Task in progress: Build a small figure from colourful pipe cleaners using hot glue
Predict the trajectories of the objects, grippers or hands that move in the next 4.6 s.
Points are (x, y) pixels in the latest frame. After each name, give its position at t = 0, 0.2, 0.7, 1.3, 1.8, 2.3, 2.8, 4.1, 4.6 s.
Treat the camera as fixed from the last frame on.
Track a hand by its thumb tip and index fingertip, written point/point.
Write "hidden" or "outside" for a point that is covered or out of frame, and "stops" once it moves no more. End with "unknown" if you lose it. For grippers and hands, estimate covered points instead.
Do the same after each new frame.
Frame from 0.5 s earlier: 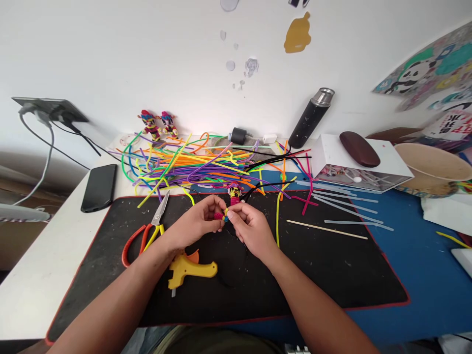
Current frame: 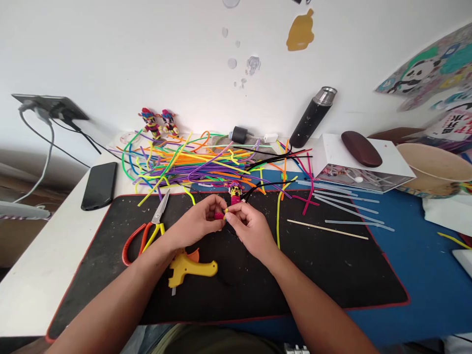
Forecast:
left hand: (228, 224)/(226, 211) (227, 225)/(226, 212) (222, 227)/(225, 213) (224, 226)/(226, 212) (226, 225)/(227, 211) (228, 222)/(227, 210) (230, 221)/(228, 210) (231, 213)/(227, 210) (229, 215)/(228, 206)

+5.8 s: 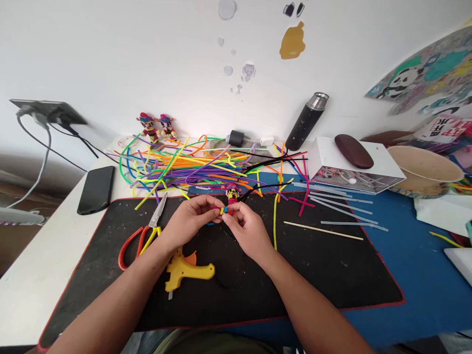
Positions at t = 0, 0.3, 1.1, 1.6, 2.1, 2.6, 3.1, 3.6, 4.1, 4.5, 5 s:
right hand: (223, 215)/(225, 214) (223, 216)/(226, 212) (221, 219)/(224, 218) (220, 219)/(222, 217) (221, 218)/(223, 217) (221, 218)/(224, 219) (222, 217)/(224, 218) (221, 218)/(223, 220) (221, 218)/(224, 222) stops

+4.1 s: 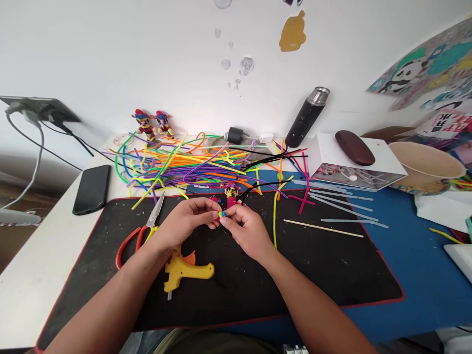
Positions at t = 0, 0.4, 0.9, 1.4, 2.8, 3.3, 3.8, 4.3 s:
left hand: (224, 214)/(222, 213) (224, 215)/(222, 212) (224, 215)/(222, 214) (223, 218)/(221, 213) (222, 212)/(218, 209) (222, 211)/(216, 209) (222, 210)/(216, 206) (224, 213)/(221, 208)
right hand: (220, 217)/(223, 221) (220, 217)/(223, 221) (220, 218)/(223, 223) (220, 218)/(223, 221) (220, 217)/(219, 212) (219, 216)/(219, 212) (220, 214)/(221, 215) (221, 212)/(223, 216)

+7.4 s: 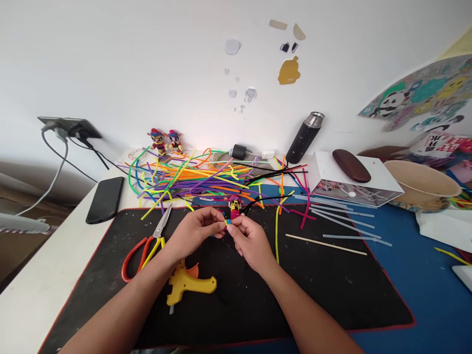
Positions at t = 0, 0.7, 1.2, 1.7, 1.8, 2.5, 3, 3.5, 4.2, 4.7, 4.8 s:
small magenta pipe cleaner hat with yellow and blue trim: (227, 222) (223, 220) (215, 212) (212, 208) (214, 209) (218, 212) stops
left hand: (230, 224)/(224, 224) (225, 221)/(222, 220) (215, 212)/(214, 210) (213, 208)/(211, 208) (216, 209)/(213, 209) (221, 215)/(215, 212) (224, 217)/(216, 212) (222, 216)/(215, 212) stops
right hand: (226, 223)/(229, 231) (222, 220)/(227, 228) (213, 211)/(220, 220) (211, 209)/(216, 216) (213, 210)/(217, 216) (217, 216)/(219, 219) stops

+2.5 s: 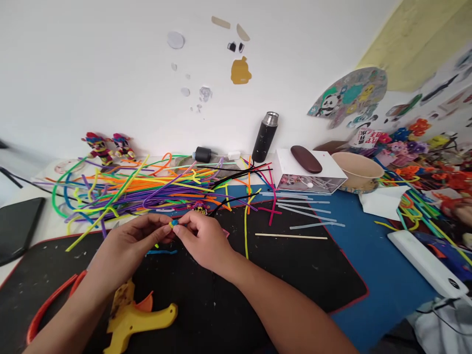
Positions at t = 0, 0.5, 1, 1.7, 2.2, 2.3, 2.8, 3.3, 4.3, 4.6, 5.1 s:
small magenta pipe cleaner hat with yellow and blue trim: (173, 223) (173, 224) (172, 224) (170, 224) (171, 225) (171, 225) (171, 225) (172, 226) (172, 223) (174, 212) (173, 191)
left hand: (176, 226)/(172, 225) (177, 228)/(172, 224) (175, 227)/(171, 224) (171, 225)/(169, 222) (171, 228)/(170, 224) (171, 228)/(170, 225) (173, 228)/(171, 226) (172, 227)/(172, 224) (173, 222)/(173, 223) (175, 210)/(176, 214) (175, 190)/(174, 194)
right hand: (173, 228)/(176, 231) (172, 229)/(174, 231) (172, 228)/(174, 231) (170, 228)/(175, 230) (173, 228)/(177, 232) (173, 228)/(177, 233) (173, 228)/(177, 232) (172, 230)/(177, 232) (173, 226)/(177, 233) (173, 213)/(182, 222) (169, 194)/(181, 201)

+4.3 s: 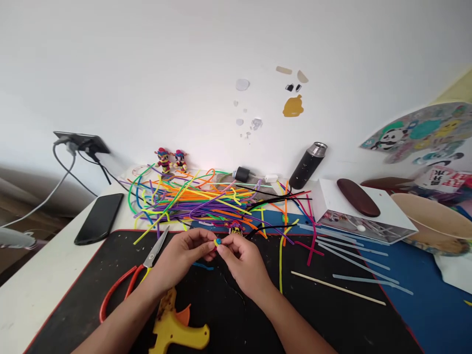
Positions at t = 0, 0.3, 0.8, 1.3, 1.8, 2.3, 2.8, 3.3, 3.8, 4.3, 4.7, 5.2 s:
small magenta pipe cleaner hat with yellow and blue trim: (218, 241) (221, 232) (223, 212) (225, 210) (231, 222) (228, 224) (227, 225) (226, 229) (225, 231) (225, 231) (242, 215) (253, 210)
left hand: (221, 243)/(217, 241) (225, 232)/(222, 233) (228, 213)/(223, 214) (229, 210)/(223, 211) (235, 223)/(228, 223) (232, 227)/(224, 223) (230, 226)/(224, 223) (232, 227)/(227, 227) (230, 228)/(227, 229) (228, 223)/(225, 225) (207, 218)/(209, 189) (209, 217)/(222, 191)
right hand: (217, 245)/(218, 251) (221, 233)/(224, 241) (220, 214)/(226, 221) (221, 212)/(226, 217) (227, 225)/(231, 229) (225, 229)/(229, 231) (224, 227)/(226, 230) (225, 227)/(228, 228) (224, 226)/(228, 231) (223, 228)/(228, 231) (247, 212)/(247, 217) (257, 208)/(256, 212)

